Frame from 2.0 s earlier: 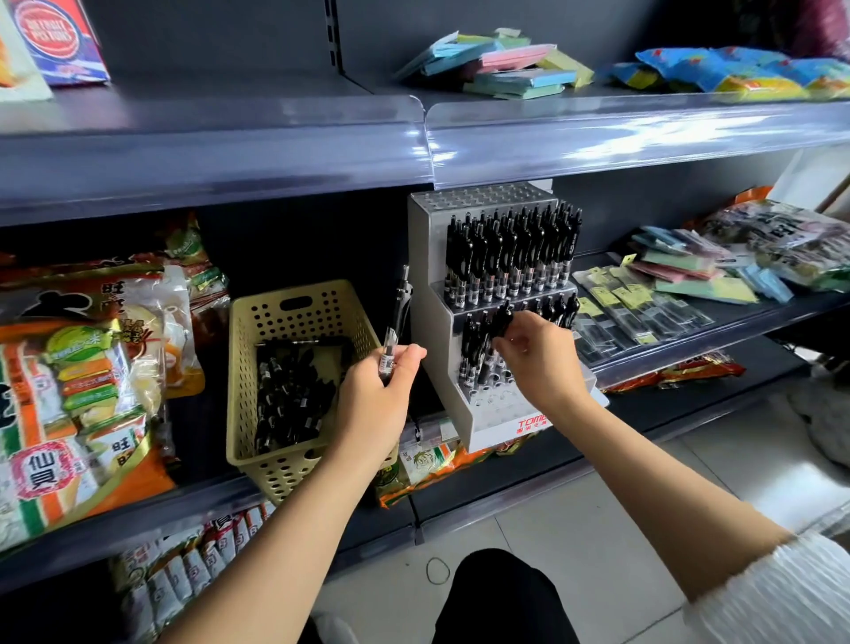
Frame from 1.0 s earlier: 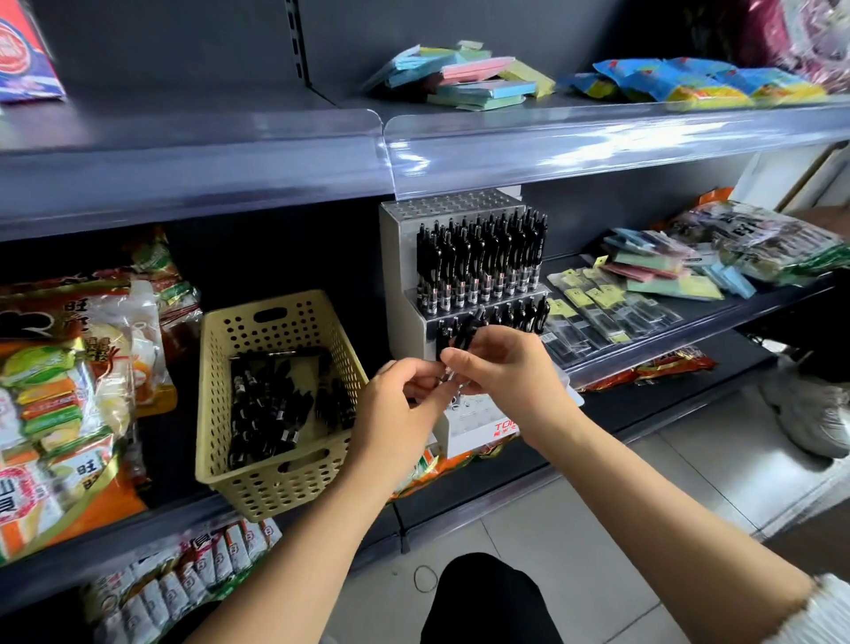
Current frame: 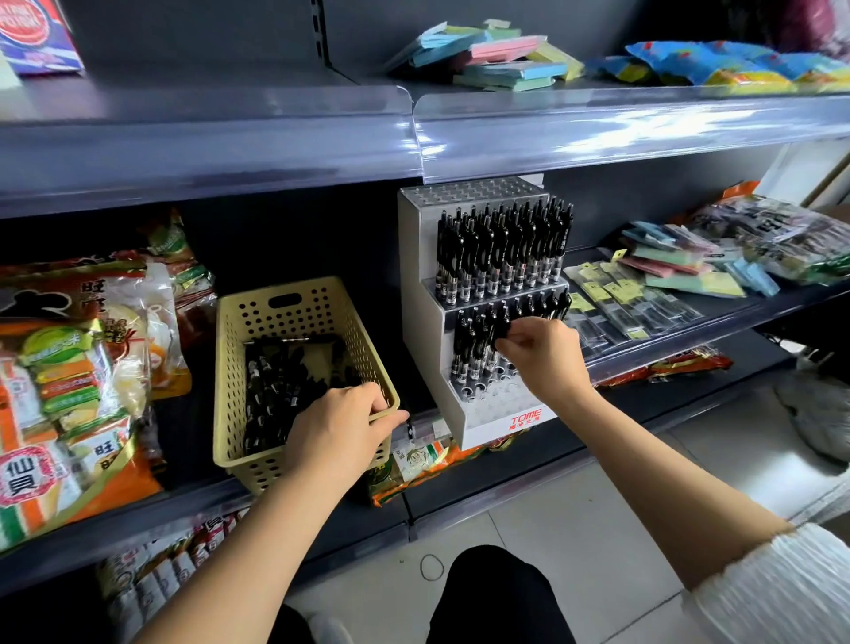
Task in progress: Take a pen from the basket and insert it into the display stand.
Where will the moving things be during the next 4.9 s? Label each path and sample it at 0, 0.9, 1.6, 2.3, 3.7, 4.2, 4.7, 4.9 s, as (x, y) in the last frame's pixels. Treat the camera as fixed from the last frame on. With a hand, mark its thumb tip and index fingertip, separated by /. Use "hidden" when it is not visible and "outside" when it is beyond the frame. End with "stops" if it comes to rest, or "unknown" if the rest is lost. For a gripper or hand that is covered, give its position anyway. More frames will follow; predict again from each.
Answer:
bunch of black pens: hidden hidden hidden (305, 389) (307, 356) (348, 382) (392, 380) (408, 383)
left hand: (408, 400)/(378, 414) (236, 344)/(191, 325) (216, 395)/(208, 369) (215, 384)/(206, 358) (315, 327)/(326, 334) (356, 338)/(349, 349) (443, 360)/(417, 368) (461, 361)/(417, 344)
right hand: (503, 337)/(505, 349) (369, 362)/(370, 350) (259, 391)/(269, 404) (281, 405)/(283, 404) (296, 381)/(312, 359) (329, 419)/(350, 354) (419, 350)/(422, 364) (442, 365)/(443, 367)

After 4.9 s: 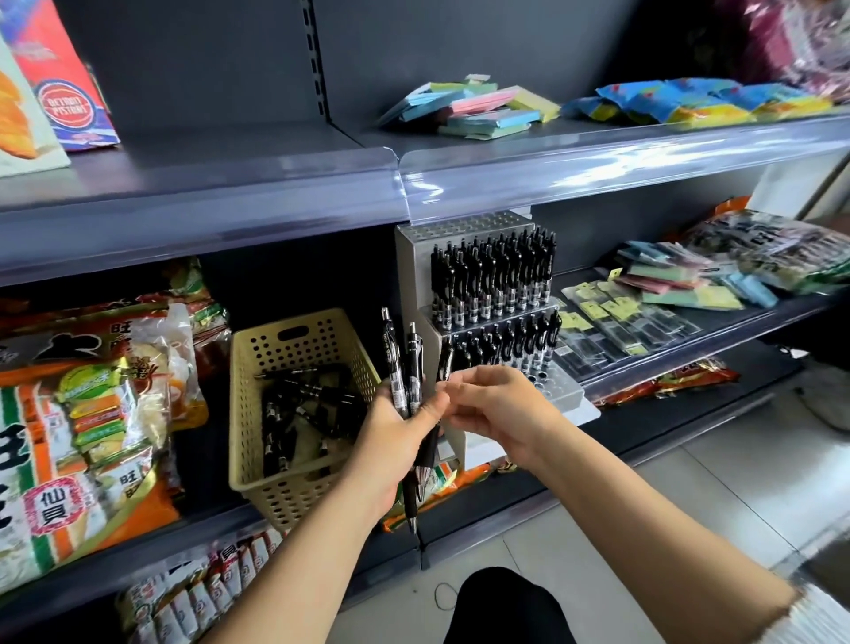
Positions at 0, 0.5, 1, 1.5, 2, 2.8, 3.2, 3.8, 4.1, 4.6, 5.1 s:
bunch of black pens: (406, 405) (417, 410) (410, 409) (414, 406) (424, 407) (394, 391) (404, 396) (441, 410) (454, 409) (437, 405) (435, 405)
black click pen: (438, 396) (524, 337) (503, 362) (497, 373) hidden hidden hidden hidden hidden hidden hidden
black click pen: hidden hidden (430, 399) (440, 397) (470, 398) (516, 355) (512, 368) hidden hidden hidden hidden
black click pen: hidden hidden hidden hidden hidden (414, 378) (427, 380) (473, 401) (496, 396) (547, 330) (526, 363)
left hand: (454, 382)/(415, 368) (443, 387)/(437, 386) (439, 380)/(427, 388) (443, 383)/(436, 379) (454, 386)/(445, 378) (422, 367)/(414, 368) (434, 371)/(431, 370) (478, 386)/(468, 376) (488, 385)/(489, 386) (463, 368)/(467, 386) (457, 361)/(461, 370)
right hand: (438, 387)/(438, 389) (528, 327)/(531, 328) (505, 350)/(509, 342) (507, 354)/(516, 347) (485, 364)/(486, 373) (516, 346)/(524, 363) (517, 359)/(524, 371) (471, 376)/(469, 389) (505, 388)/(515, 388) (553, 318)/(557, 322) (529, 355)/(531, 357)

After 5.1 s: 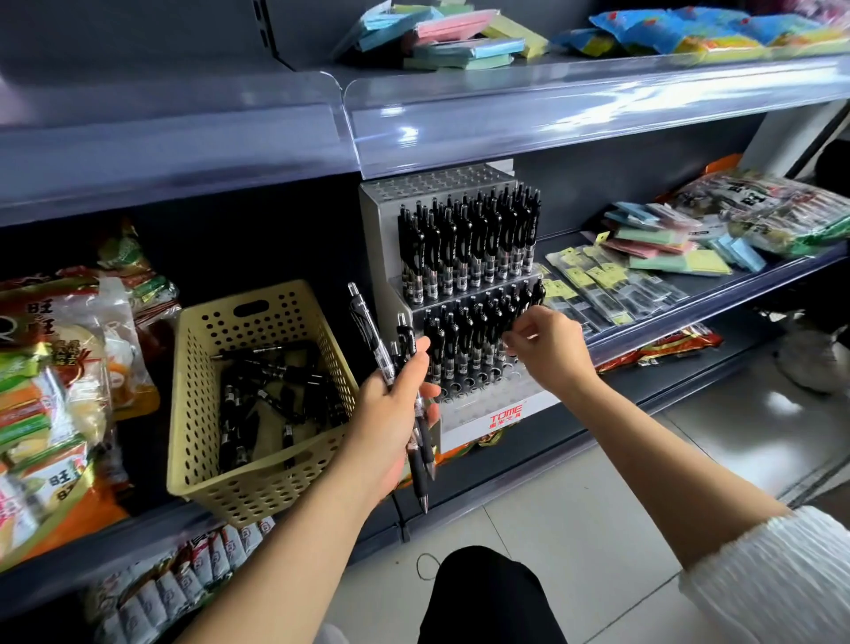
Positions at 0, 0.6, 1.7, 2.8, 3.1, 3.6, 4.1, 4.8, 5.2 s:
bunch of black pens: (402, 390) (416, 391) (407, 390) (415, 383) (421, 383) hidden hidden hidden hidden
black click pen: hidden (443, 391) (524, 320) hidden hidden hidden hidden hidden hidden
black click pen: hidden hidden hidden (449, 419) (455, 419) (548, 299) (528, 328) hidden hidden
black click pen: hidden hidden hidden hidden hidden (412, 351) (417, 340) (455, 373) (503, 360)
left hand: (427, 340)/(432, 350) (456, 360)/(451, 356) (437, 345)/(439, 384) (444, 347)/(463, 346) (452, 358)/(469, 350) (445, 351)/(448, 361) (416, 352)/(448, 348) (462, 372)/(463, 360) (479, 380)/(472, 359)
right hand: (509, 329)/(512, 331) (465, 342)/(470, 357) (534, 296)/(537, 312) (442, 375)/(441, 372) (447, 398)/(453, 397) (552, 290)/(552, 292) (528, 320)/(532, 323) (467, 348)/(466, 348) (514, 340)/(515, 342)

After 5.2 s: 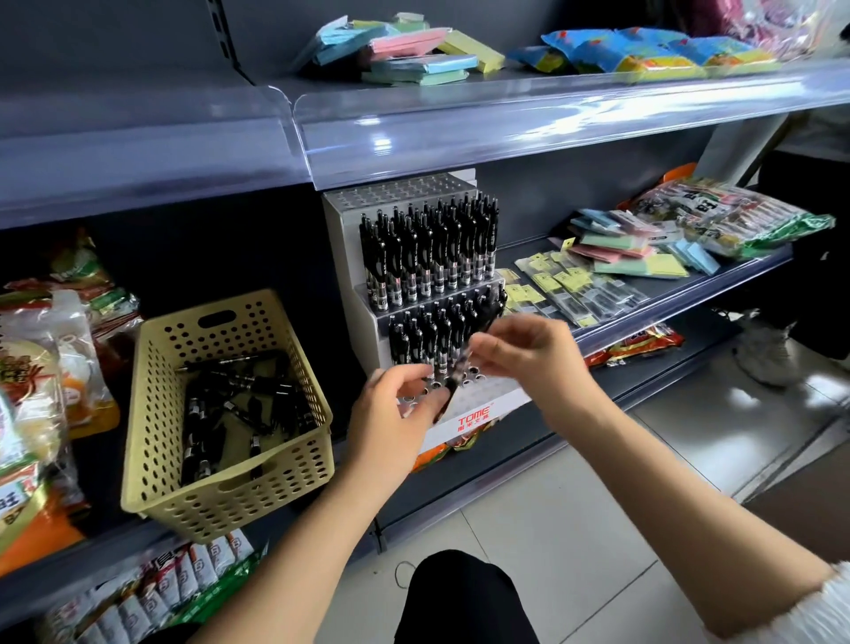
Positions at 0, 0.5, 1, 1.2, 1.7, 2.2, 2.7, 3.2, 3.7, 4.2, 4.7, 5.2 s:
black click pen: (464, 364) (513, 307) (498, 330) (501, 332) hidden hidden hidden hidden hidden hidden hidden hidden
bunch of black pens: hidden hidden hidden hidden hidden hidden hidden hidden hidden hidden (251, 449) (237, 374)
left hand: (442, 384)/(435, 364) (374, 382)/(366, 368) (371, 386)/(367, 379) (369, 385)/(366, 375) (251, 376)/(252, 367) (154, 405)/(156, 405) (139, 448)/(121, 422) (143, 451)/(130, 424) (142, 447)/(121, 419) (143, 448)/(125, 419) (138, 447)/(125, 420) (152, 423)/(155, 404)
right hand: (474, 344)/(476, 346) (518, 294)/(522, 300) (507, 324)/(511, 330) (510, 319)/(523, 308) (334, 377)/(338, 362) (242, 397)/(257, 367) (243, 432)/(279, 387) (205, 426)/(236, 381) (214, 497)/(237, 505) (249, 421)/(263, 429) (212, 449)/(251, 429) (227, 348)/(217, 350)

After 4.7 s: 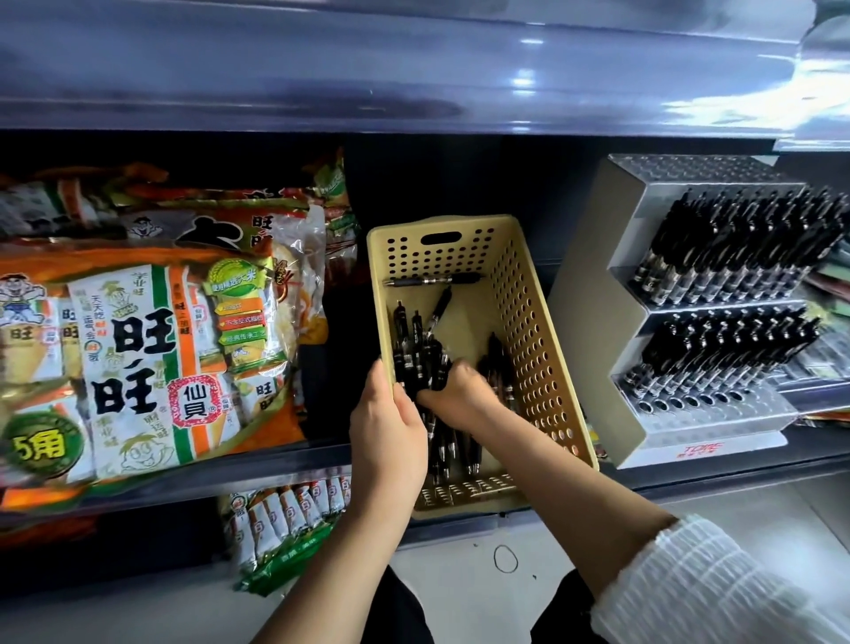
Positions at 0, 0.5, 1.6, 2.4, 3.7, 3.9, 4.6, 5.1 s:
bunch of black pens: (449, 405) (493, 333) (701, 374) (625, 347) (638, 345) (650, 351) (641, 348) (640, 350)
black click pen: hidden hidden hidden (736, 419) (662, 385) (663, 385) hidden hidden
black click pen: hidden hidden hidden hidden hidden hidden (754, 361) (695, 381)
left hand: (393, 378)/(375, 348) (399, 358)/(393, 338) (692, 426)/(696, 446) (627, 382)/(647, 399) (636, 390)/(655, 385) (647, 395)/(667, 401) (636, 388)/(673, 394) (640, 389)/(670, 394)
right hand: (418, 394)/(446, 384) (488, 303)/(480, 304) (690, 374)/(661, 387) (749, 382)/(779, 402) (658, 381)/(681, 377) (676, 381)/(691, 376) (784, 338)/(768, 340) (704, 364)/(730, 397)

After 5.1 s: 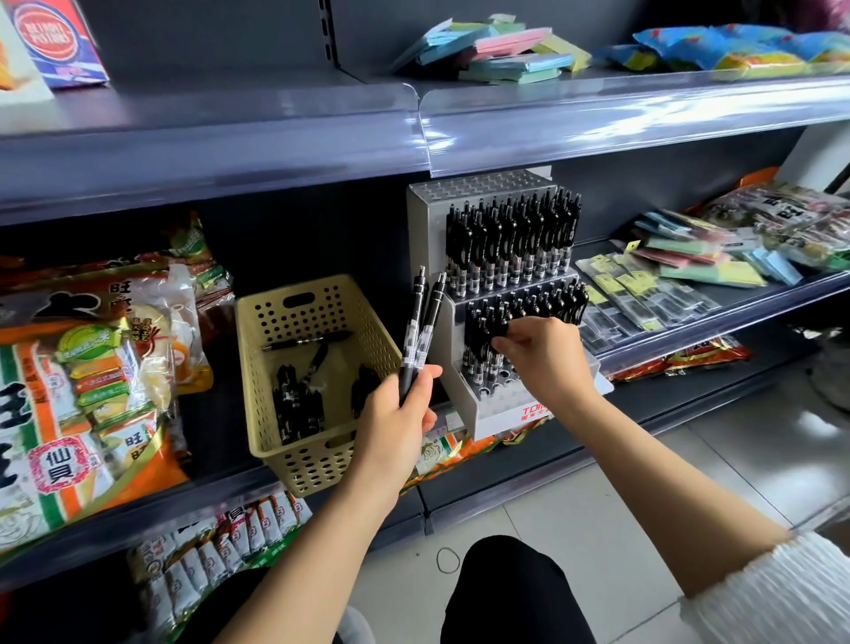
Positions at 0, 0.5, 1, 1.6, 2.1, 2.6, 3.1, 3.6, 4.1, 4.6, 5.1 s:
black click pen: hidden hidden (479, 345) (514, 338) (506, 357) (506, 353) (506, 349) (507, 346) (507, 348) hidden hidden
black click pen: hidden hidden (449, 344) (409, 341) (423, 338) (423, 339) (419, 337) (418, 337) (448, 337) (505, 341) (534, 320)
left hand: (425, 365)/(446, 364) (431, 369)/(451, 364) (459, 379)/(480, 386) (416, 372)/(438, 384) (419, 363)/(444, 383) (420, 364)/(444, 385) (415, 362)/(441, 382) (415, 361)/(441, 381) (426, 368)/(463, 383) (475, 372)/(501, 379) (427, 394)/(413, 382)
right hand: (498, 337)/(517, 359) (501, 333)/(511, 317) (484, 340)/(493, 346) (521, 311)/(523, 312) (509, 348)/(513, 337) (514, 329)/(512, 332) (527, 308)/(507, 281) (514, 304)/(503, 299) (525, 305)/(519, 285) (514, 338)/(519, 346) (542, 306)/(546, 313)

